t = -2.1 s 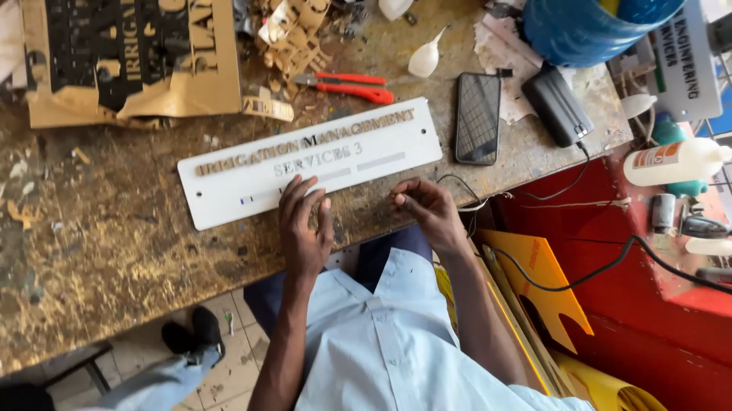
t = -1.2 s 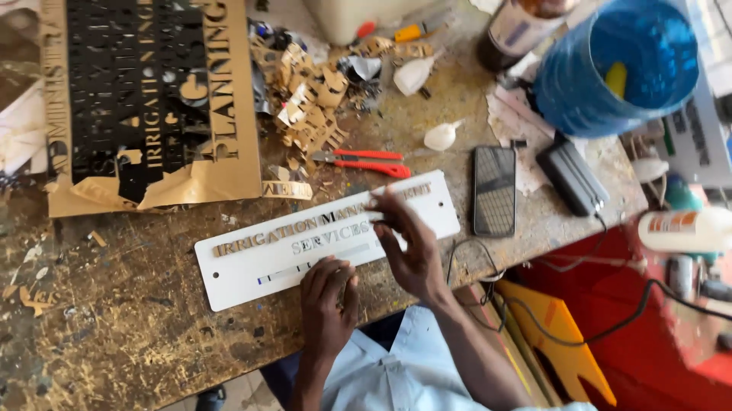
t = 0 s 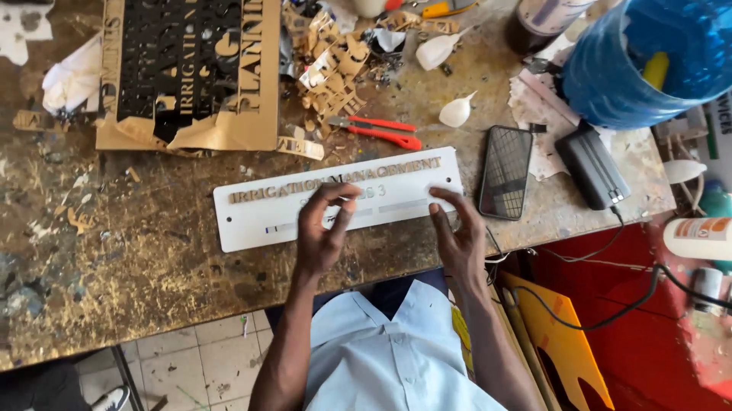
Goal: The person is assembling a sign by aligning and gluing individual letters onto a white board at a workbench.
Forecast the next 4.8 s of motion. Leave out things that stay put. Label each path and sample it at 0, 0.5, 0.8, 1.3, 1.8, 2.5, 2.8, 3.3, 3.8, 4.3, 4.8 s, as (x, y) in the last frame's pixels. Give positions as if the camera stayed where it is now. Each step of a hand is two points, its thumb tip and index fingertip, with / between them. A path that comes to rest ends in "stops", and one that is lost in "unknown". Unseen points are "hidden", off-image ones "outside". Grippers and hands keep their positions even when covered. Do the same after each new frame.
white sign board with lettering: (340, 200) (334, 203) (316, 216) stops
left hand: (353, 201)/(359, 190) (382, 230)/(385, 214) (360, 242)/(365, 229) (337, 234)/(341, 222) (330, 229)/(336, 221) (332, 231)/(339, 222) (335, 232)/(341, 224) (334, 232)/(339, 224) (325, 231)/(332, 222) stops
right hand: (432, 203)/(430, 188) (408, 211)/(417, 191) (389, 229)/(398, 204) (359, 204)/(356, 206) (363, 206)/(353, 210) (362, 212)/(356, 214) (361, 208)/(359, 207) (380, 214)/(376, 218) (357, 207)/(348, 208) (349, 214)/(340, 216) (347, 217)/(343, 219)

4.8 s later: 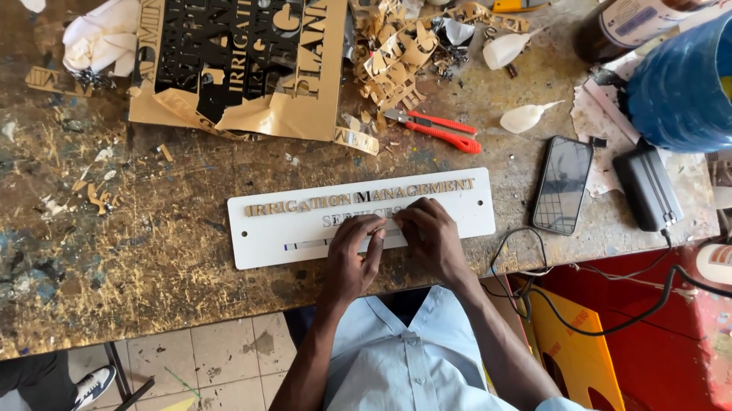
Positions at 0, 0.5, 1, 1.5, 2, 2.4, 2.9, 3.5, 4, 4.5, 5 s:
left hand: (380, 230)/(387, 221) (380, 230)/(386, 219) (380, 229)/(387, 219) (379, 230)/(386, 220) (377, 231)/(385, 222) (376, 234)/(383, 218) (347, 242)/(359, 235) (388, 242)/(392, 232) (388, 232)/(394, 228) stops
right hand: (402, 219)/(395, 221) (397, 209)/(396, 214) (392, 211)/(391, 212) (393, 210)/(393, 212) (397, 219)/(392, 221) (439, 222)/(435, 223) (413, 218)/(408, 217) (410, 216)/(401, 218) (412, 209)/(402, 214) (410, 208)/(400, 215) (405, 214)/(397, 216)

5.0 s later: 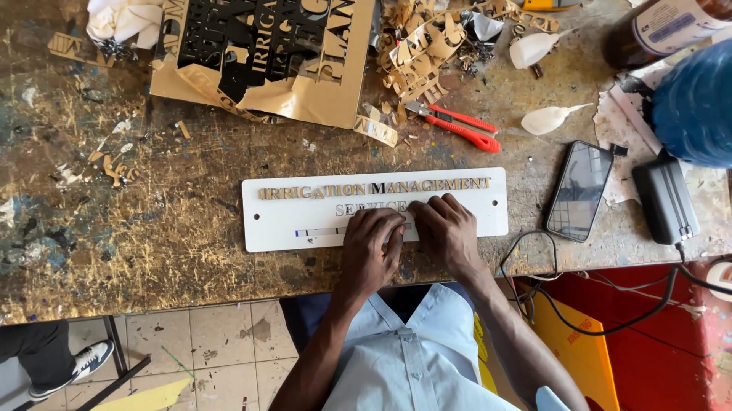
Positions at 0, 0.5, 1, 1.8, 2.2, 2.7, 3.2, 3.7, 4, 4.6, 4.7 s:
left hand: (401, 225)/(406, 220) (399, 226)/(406, 222) (400, 226)/(407, 221) (397, 228)/(403, 220) (388, 223)/(392, 208) stops
right hand: (418, 210)/(410, 212) (418, 207)/(410, 209) (411, 209)/(410, 209) (431, 224)/(429, 219) (409, 205)/(402, 205) (405, 213)/(398, 214) (408, 210)/(401, 205) (412, 212)/(402, 210) (411, 215)/(401, 211) (403, 214)/(396, 212) (405, 209)/(397, 205)

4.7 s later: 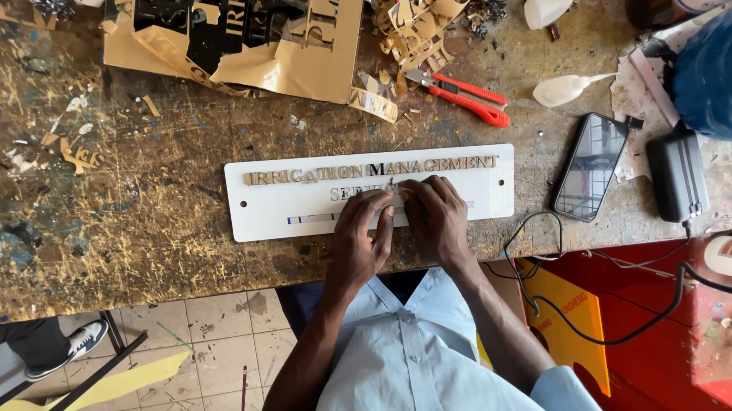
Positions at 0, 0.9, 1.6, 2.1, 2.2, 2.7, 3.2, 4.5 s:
left hand: (387, 207)/(394, 194) (388, 207)/(394, 195) (367, 209)/(374, 198) (362, 223)/(368, 214) (362, 222)/(364, 212) stops
right hand: (407, 193)/(400, 188) (407, 189)/(401, 189) (392, 228)/(378, 227) (405, 203)/(397, 199) (403, 199)/(393, 193) (404, 208)/(390, 200) (398, 214)/(387, 200) (398, 200)/(389, 201)

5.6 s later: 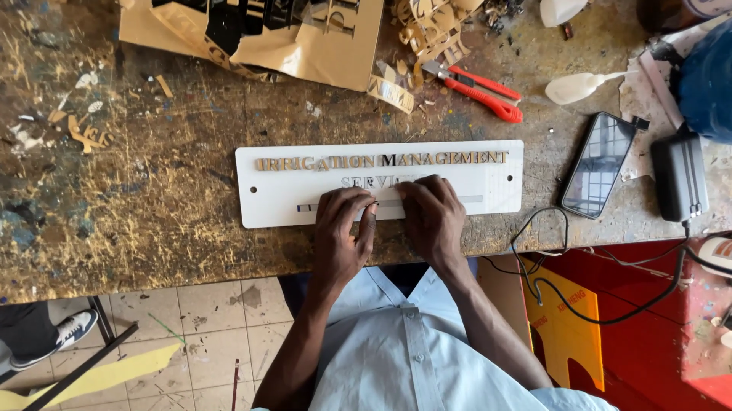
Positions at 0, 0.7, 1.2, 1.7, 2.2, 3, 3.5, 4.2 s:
left hand: (370, 206)/(376, 200) (371, 206)/(375, 201) (372, 207)/(376, 202) (371, 208)/(376, 202) (369, 208)/(374, 201) (367, 209)/(374, 200) (363, 207)/(365, 187) (381, 201)/(383, 181)
right hand: (408, 191)/(397, 189) (403, 185)/(397, 187) (404, 190)/(401, 191) (479, 189)/(469, 189) (410, 242)/(405, 232) (422, 229)/(417, 202) stops

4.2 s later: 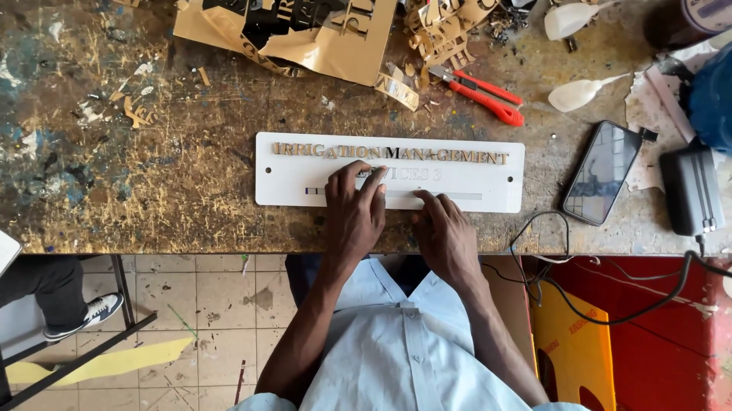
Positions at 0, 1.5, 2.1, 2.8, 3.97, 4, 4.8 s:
left hand: (380, 187)/(385, 170) (375, 187)/(378, 183) (377, 187)/(379, 184) (334, 187)/(340, 168) (305, 177)/(309, 159) (303, 176)/(304, 158) (336, 179)/(338, 172)
right hand: (415, 216)/(415, 193) (407, 214)/(404, 215) (433, 157)/(431, 158) (427, 201)/(431, 198) (326, 246)/(316, 214) (329, 244)/(317, 218) (365, 171)/(361, 172)

